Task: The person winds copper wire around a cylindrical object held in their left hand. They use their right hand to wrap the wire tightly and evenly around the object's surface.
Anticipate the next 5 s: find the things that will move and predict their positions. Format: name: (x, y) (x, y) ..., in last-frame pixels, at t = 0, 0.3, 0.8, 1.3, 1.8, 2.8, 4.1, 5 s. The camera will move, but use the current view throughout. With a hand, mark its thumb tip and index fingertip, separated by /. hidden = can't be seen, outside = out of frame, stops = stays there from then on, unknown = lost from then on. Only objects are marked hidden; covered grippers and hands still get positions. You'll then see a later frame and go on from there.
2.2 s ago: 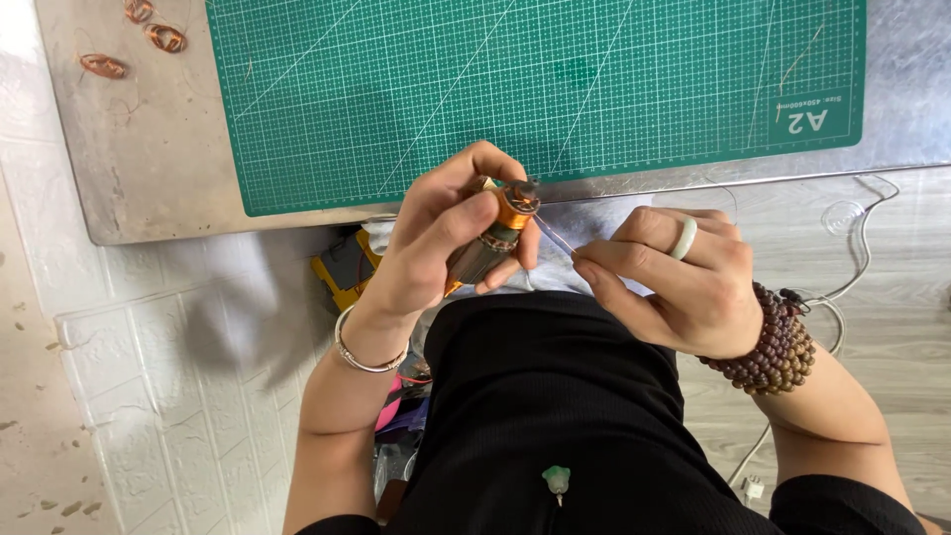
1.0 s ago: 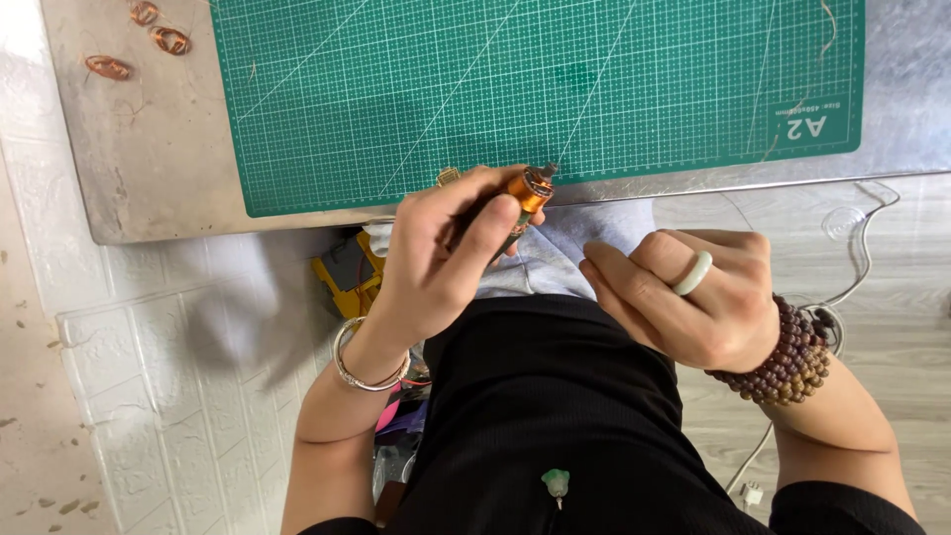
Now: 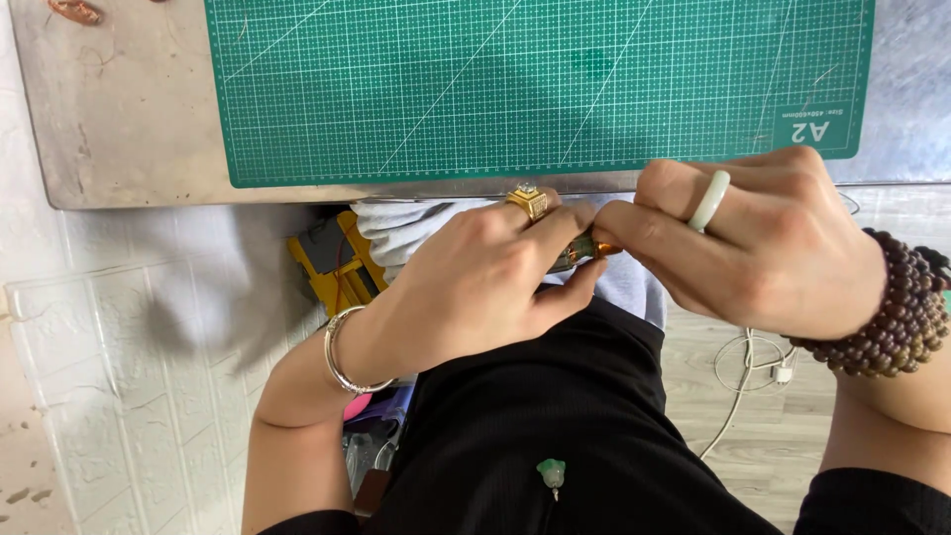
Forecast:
cylindrical motor armature with copper end: (571, 251) (580, 265) (587, 281) (493, 218) (463, 180) (560, 287) (556, 290) (502, 218)
thin copper wire: (593, 227) (595, 231) (599, 241) (585, 208) (595, 171) (565, 233) (568, 241) (559, 198)
left hand: (601, 267)/(583, 223) (603, 278)/(588, 239) (605, 283)/(584, 251) (526, 230)/(519, 186) (476, 183)/(478, 152) (596, 293)/(573, 257) (588, 298)/(562, 257) (510, 208)/(531, 186)
right hand: (623, 214)/(603, 206) (616, 233)/(603, 209) (613, 254)/(610, 234) (627, 216)/(603, 216) (664, 178)/(651, 188) (583, 222)/(580, 226) (584, 233)/(575, 245) (583, 198)/(583, 188)

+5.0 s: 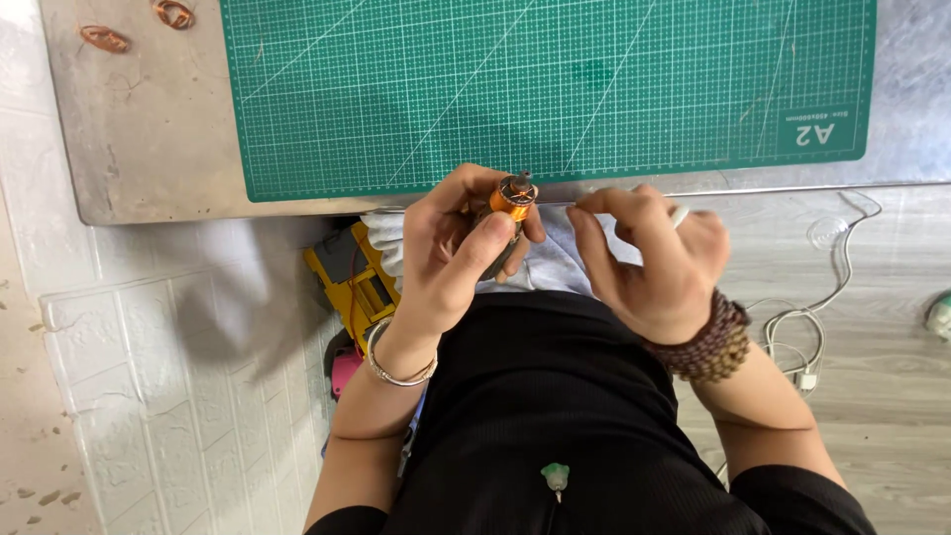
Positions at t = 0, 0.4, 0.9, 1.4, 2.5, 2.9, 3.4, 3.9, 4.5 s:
cylindrical motor armature with copper end: (501, 226) (511, 219) (506, 218) (526, 225) (535, 214) (533, 230) (541, 258) (551, 276) (565, 296)
thin copper wire: (559, 205) (558, 231) (556, 234) hidden (567, 230) hidden hidden hidden hidden
left hand: (508, 216)/(529, 195) (517, 206)/(539, 181) (530, 229)/(545, 190) (550, 247)/(566, 190) (555, 210)/(552, 242) (563, 253)/(576, 205) (581, 279)/(587, 241) (582, 296)/(544, 259) (593, 305)/(543, 279)
right hand: (582, 205)/(582, 195) (567, 242)/(579, 242) (572, 240)/(587, 240) (581, 219)/(579, 207) (586, 243)/(592, 227) (579, 231)/(585, 202) (574, 230)/(576, 203) (588, 267)/(576, 248) (589, 279)/(586, 259)

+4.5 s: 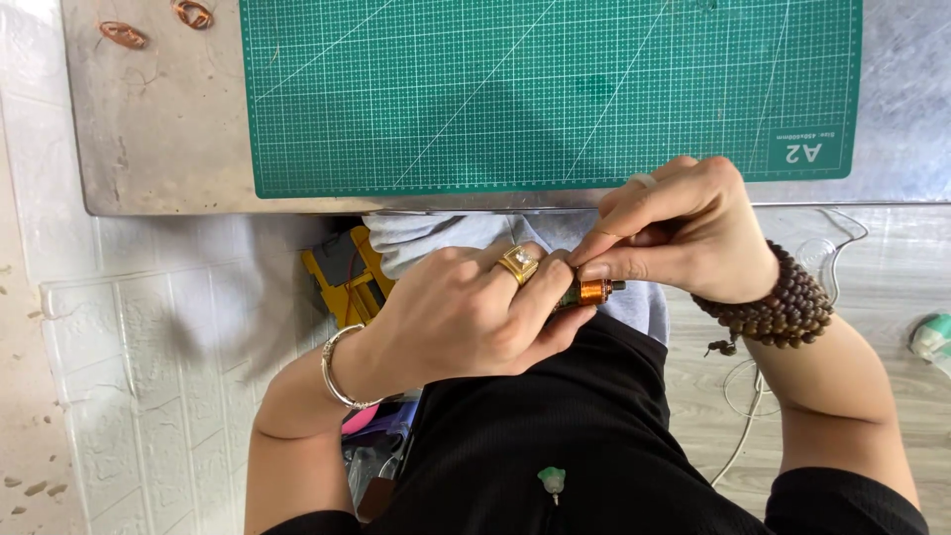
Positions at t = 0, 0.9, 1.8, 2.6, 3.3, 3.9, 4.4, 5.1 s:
cylindrical motor armature with copper end: (566, 294) (570, 306) (575, 298) (561, 288) (570, 294) (489, 199) (529, 205) (558, 225)
thin copper wire: hidden (574, 272) hidden hidden hidden (586, 185) (597, 193) (616, 206)
left hand: (592, 304)/(546, 277) (599, 326)/(568, 294) (605, 315)/(569, 287) (599, 302)/(581, 252) (604, 304)/(583, 266) (489, 181)/(519, 159) (549, 199)/(565, 179) (576, 222)/(583, 207)
right hand: (590, 278)/(587, 260) (584, 277)/(582, 262) (590, 272)/(584, 265) (590, 260)/(583, 252) (592, 253)/(599, 254) (654, 198)/(646, 213) (663, 219)/(708, 142) (591, 200)/(601, 207)

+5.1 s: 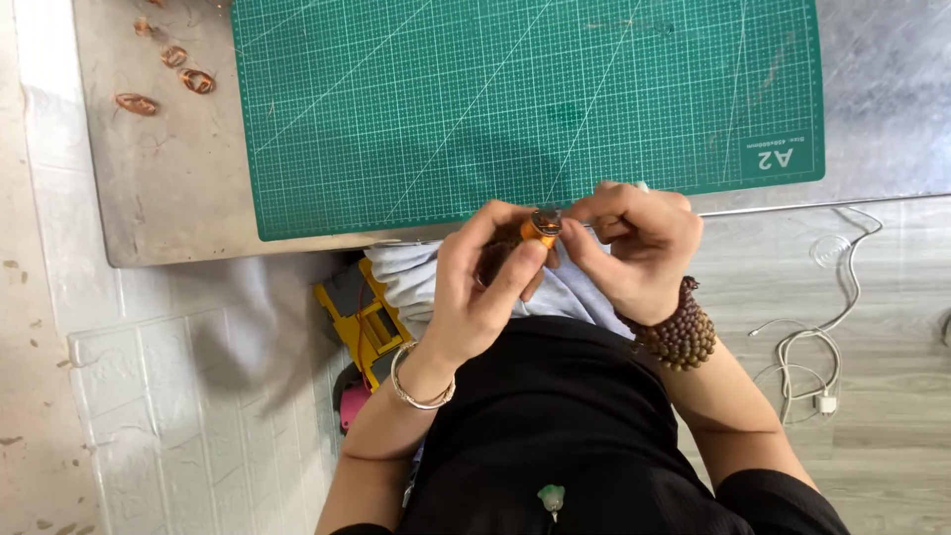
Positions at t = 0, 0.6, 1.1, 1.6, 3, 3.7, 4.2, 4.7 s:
cylindrical motor armature with copper end: (526, 248) (533, 254) (509, 222) (512, 230) (535, 287) (482, 228) (503, 247) (518, 279)
thin copper wire: (581, 226) (571, 231) (566, 227) (554, 247) (559, 250) (533, 232) (528, 234) (523, 237)
left hand: (540, 245)/(550, 228) (540, 241)/(560, 231) (521, 232)/(532, 201) (537, 247)/(528, 201) (564, 286)/(553, 279) (517, 243)/(508, 198) (527, 260)/(520, 221) (543, 292)/(511, 260)
right hand: (556, 222)/(568, 227) (557, 225)/(569, 227) (588, 233)/(588, 233) (575, 259)/(572, 248) (567, 248)/(568, 244) (550, 243)/(545, 232) (551, 224)/(538, 223) (533, 229)/(536, 220)

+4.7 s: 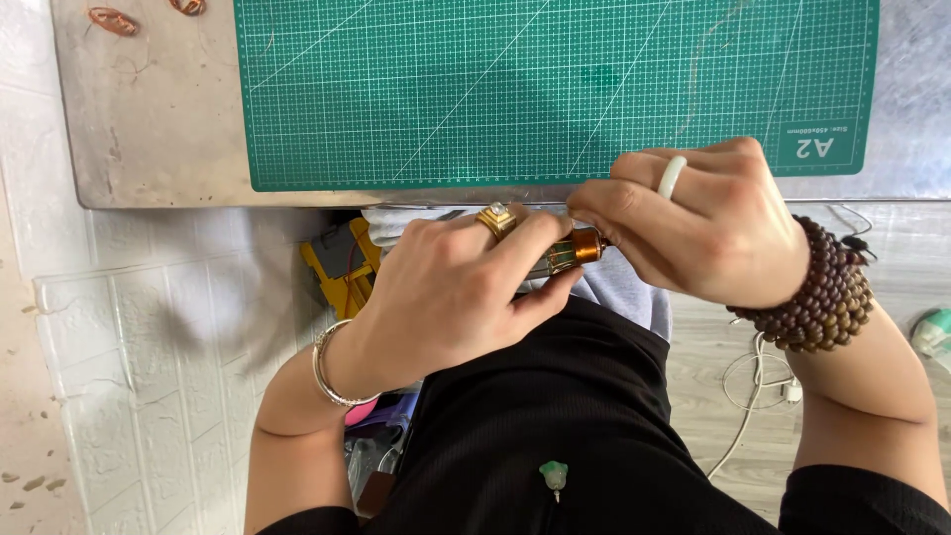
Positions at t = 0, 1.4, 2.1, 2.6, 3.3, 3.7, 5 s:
cylindrical motor armature with copper end: (553, 257) (517, 227) (516, 203) (529, 201) (525, 195) stops
thin copper wire: (566, 211) (577, 240) (566, 227) (705, 122) (696, 116) stops
left hand: (578, 273)/(547, 236) (564, 245)/(543, 200) (540, 216)/(559, 196) (551, 207)/(574, 179) (547, 201)/(567, 172) (545, 187)/(563, 178) (543, 188)/(566, 180)
right hand: (580, 203)/(583, 193) (586, 234)/(586, 234) (588, 232)/(584, 233) (572, 206)/(589, 179) (578, 218)/(587, 201) (586, 215)/(590, 211) (576, 211)/(584, 195)

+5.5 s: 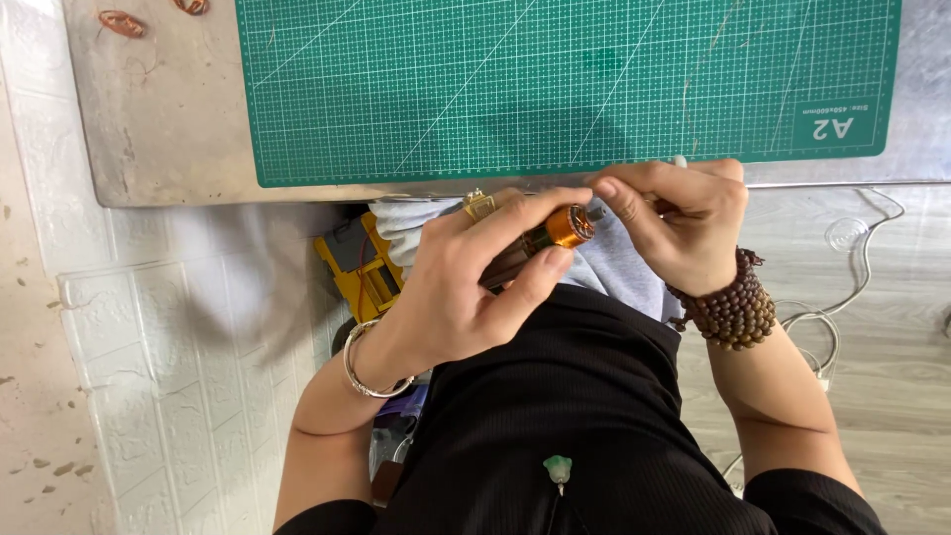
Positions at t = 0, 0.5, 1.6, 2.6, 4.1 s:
cylindrical motor armature with copper end: (532, 247) (563, 246) (555, 254) (564, 247) (544, 220)
left hand: (565, 255)/(584, 197) (593, 252)/(586, 205) (575, 237)/(595, 240) (592, 250)/(572, 214) (550, 211)/(572, 184)
right hand: (594, 182)/(595, 181) (620, 234)/(621, 201) (596, 261)/(628, 237) (644, 221)/(625, 217) (576, 211)/(596, 186)

